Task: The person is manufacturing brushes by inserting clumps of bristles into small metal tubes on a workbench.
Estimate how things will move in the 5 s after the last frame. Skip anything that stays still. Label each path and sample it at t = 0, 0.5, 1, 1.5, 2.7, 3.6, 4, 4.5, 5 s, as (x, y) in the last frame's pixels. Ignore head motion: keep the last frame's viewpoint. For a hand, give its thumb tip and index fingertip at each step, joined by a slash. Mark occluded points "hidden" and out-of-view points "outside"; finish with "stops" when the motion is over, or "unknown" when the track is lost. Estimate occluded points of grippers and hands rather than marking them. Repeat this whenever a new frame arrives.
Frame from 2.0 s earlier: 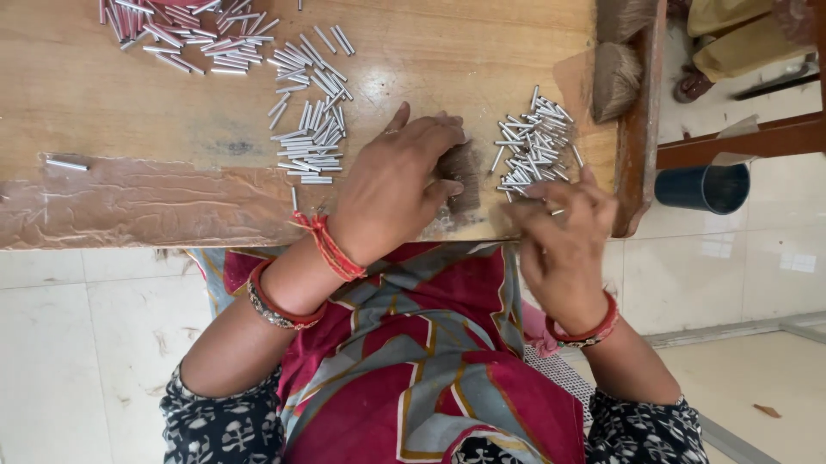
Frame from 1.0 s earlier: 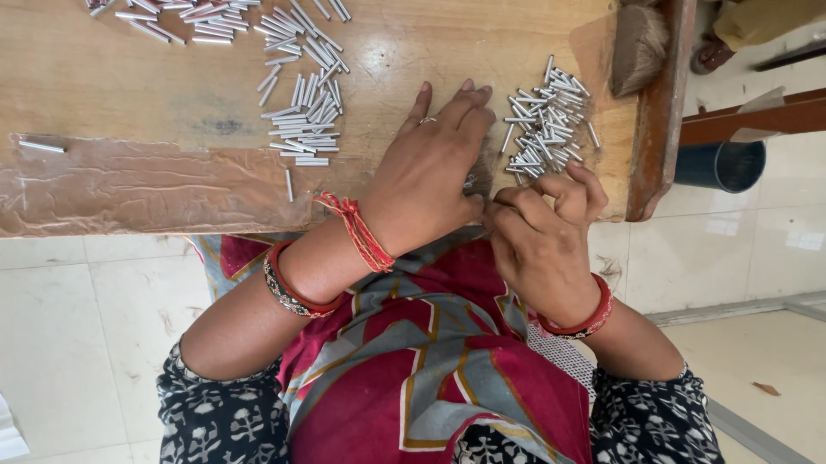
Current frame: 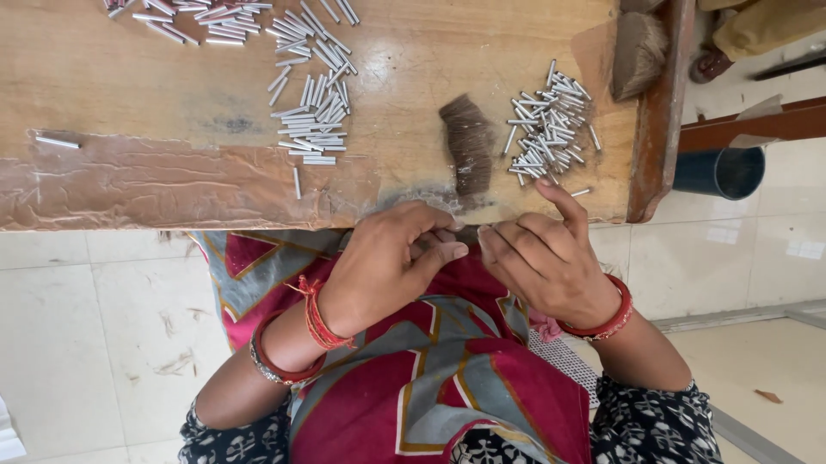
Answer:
small silver metal tube: hidden hidden hidden hidden (493, 269) (490, 254) (488, 254) (523, 195) hidden
small tuft of brown bristles: (469, 235) (476, 240) (493, 232) (486, 231) (502, 262) (499, 255) hidden hidden hidden
left hand: (457, 249)/(449, 229) (476, 253)/(470, 258) (393, 209)/(387, 204) (318, 169)/(317, 155) (474, 256)/(471, 244) (466, 248)/(462, 235) (468, 250)/(463, 235) (470, 208)/(466, 182) (462, 190)/(484, 155)
right hand: (489, 242)/(484, 230) (487, 272)/(485, 239) (504, 253)/(496, 241) (495, 253)/(483, 238) (496, 270)/(501, 259) (501, 260)/(492, 233) (501, 269)/(495, 242) (541, 206)/(534, 195) (520, 222)/(490, 210)

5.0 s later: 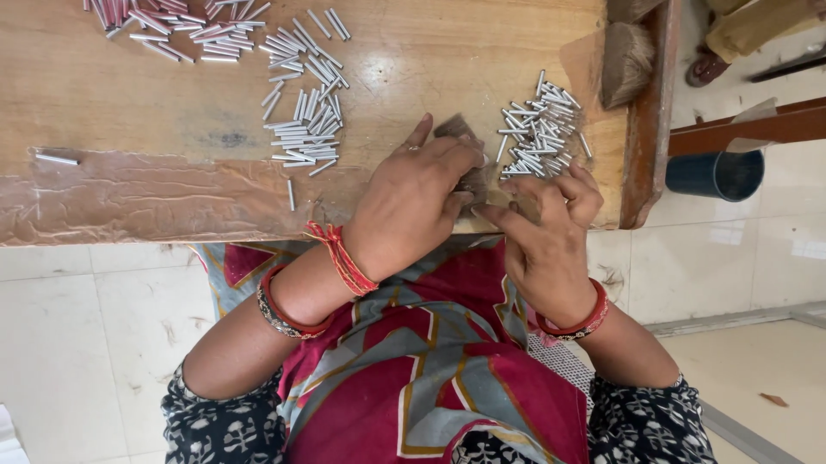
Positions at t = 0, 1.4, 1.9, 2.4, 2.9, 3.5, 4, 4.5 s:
small silver metal tube: (323, 168) (323, 168) (323, 168) (323, 168) (391, 212) (471, 263) (474, 267) (470, 248)
small tuft of brown bristles: hidden (461, 224) (469, 238) (474, 235) (471, 241) (485, 262) (483, 265) (479, 249)
left hand: (453, 196)/(474, 162) (439, 205)/(428, 170) (446, 249)/(452, 244) (462, 253)/(465, 259) (313, 174)/(305, 171) (456, 251)/(455, 237) (459, 254)/(457, 246) (452, 240)/(446, 228)
right hand: (512, 226)/(481, 216) (486, 241)/(473, 223) (481, 252)/(476, 248) (484, 261)/(473, 246) (484, 253)/(474, 239) (496, 268)/(493, 257) (486, 270)/(487, 261) (487, 253)/(481, 235)

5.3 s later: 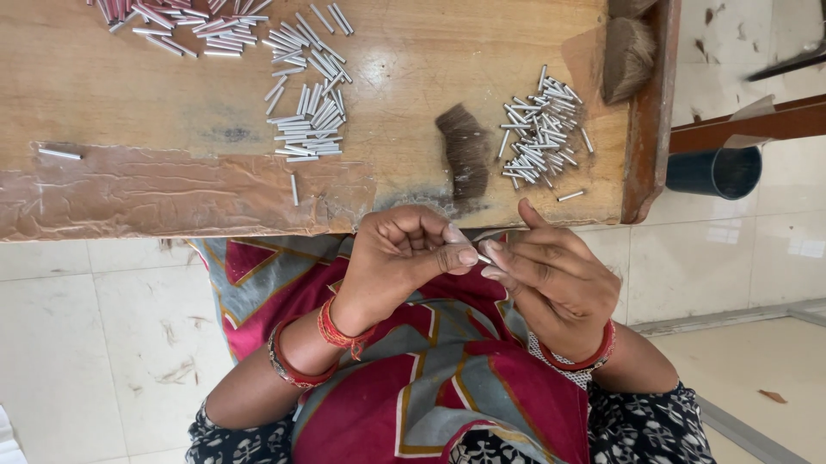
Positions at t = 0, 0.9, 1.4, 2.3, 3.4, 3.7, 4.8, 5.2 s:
small silver metal tube: (302, 159) (302, 159) (302, 159) (302, 159) (302, 159) (302, 159) (476, 262) (484, 270)
small tuft of brown bristles: hidden hidden hidden (477, 230) (479, 239) (476, 242) (488, 266) (492, 268)
left hand: (463, 253)/(457, 242) (457, 177)/(470, 137) (470, 201)/(482, 144) (474, 194)/(485, 132) (467, 259)/(469, 262) (464, 263)/(471, 261) (459, 250)/(463, 228) (468, 256)/(466, 247)
right hand: (499, 271)/(493, 244) (532, 221)/(503, 214) (508, 239)/(490, 222) (491, 234)/(492, 224) (489, 273)/(484, 243) (500, 268)/(483, 251) (500, 275)/(498, 259) (493, 274)/(495, 260)

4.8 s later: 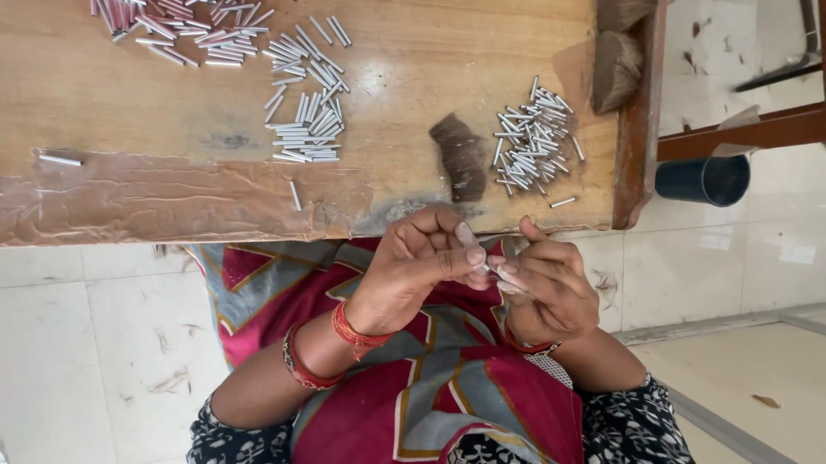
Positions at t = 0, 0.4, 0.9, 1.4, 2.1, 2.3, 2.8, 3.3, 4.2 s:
left hand: (467, 253)/(470, 232) (475, 260)/(473, 251) (462, 243)/(457, 231) (464, 253)/(459, 237) (459, 187)/(459, 153) (462, 188)/(476, 156) (477, 205)/(488, 144) (480, 213)/(492, 138) (446, 241)/(436, 222)
right hand: (506, 279)/(504, 263) (498, 277)/(501, 264) (496, 259)/(494, 241) (493, 274)/(496, 244) (547, 200)/(546, 180) (517, 239)/(486, 224) (496, 236)/(488, 223) (494, 235)/(493, 229) (482, 247)/(478, 236)

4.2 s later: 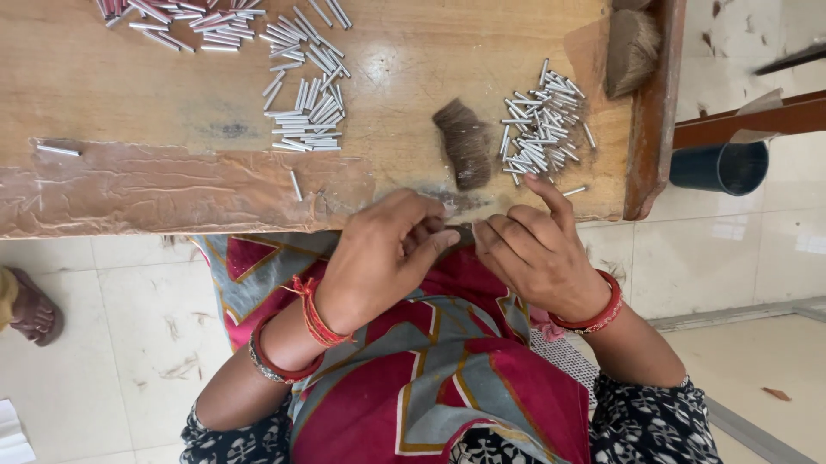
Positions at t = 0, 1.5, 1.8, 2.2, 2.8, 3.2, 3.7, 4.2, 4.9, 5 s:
small silver metal tube: hidden hidden (472, 241) (488, 266) (477, 246) (480, 252) (482, 257) (503, 210) hidden hidden
small tuft of brown bristles: (462, 233) (478, 239) (492, 250) (497, 265) (485, 248) (493, 259) (489, 230) (485, 203) hidden hidden
left hand: (445, 233)/(434, 213) (337, 174)/(335, 158) (467, 254)/(474, 232) (471, 251)/(470, 242) (457, 240)/(451, 227) (459, 247)/(453, 233) (466, 254)/(459, 247) (469, 217)/(463, 199) (464, 192)/(475, 150) (469, 200)/(479, 140)
right hand: (482, 238)/(479, 226) (497, 252)/(482, 240) (498, 259)/(501, 253) (500, 271)/(504, 259) (493, 252)/(487, 234) (481, 269)/(494, 226) (494, 268)/(488, 245) (521, 224)/(513, 217) (513, 232)/(485, 217) (501, 232)/(485, 216)

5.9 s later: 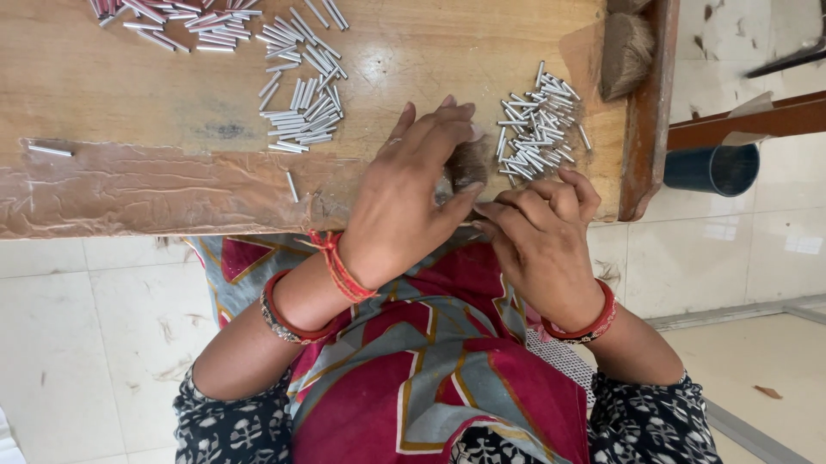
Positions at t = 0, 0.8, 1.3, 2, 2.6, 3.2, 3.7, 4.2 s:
small silver metal tube: (292, 187) (292, 187) (292, 187) (290, 190) (289, 193) (471, 254) (478, 259) (472, 239)
small tuft of brown bristles: (471, 223) (477, 234) (472, 235) (475, 234) (467, 236) (483, 257) (486, 257) (480, 242)
left hand: (468, 191)/(473, 132) (450, 251)/(456, 238) (461, 257)/(462, 257) (313, 142)/(314, 127) (263, 188)/(274, 191) (450, 242)/(453, 221) (463, 244)/(459, 236) (453, 237)/(445, 225)
right hand: (488, 228)/(481, 208) (488, 249)/(482, 243) (493, 260)/(476, 244) (487, 251)/(476, 237) (482, 248)/(472, 237) (493, 262)/(491, 250) (486, 261)/(490, 247) (487, 247)/(482, 229)

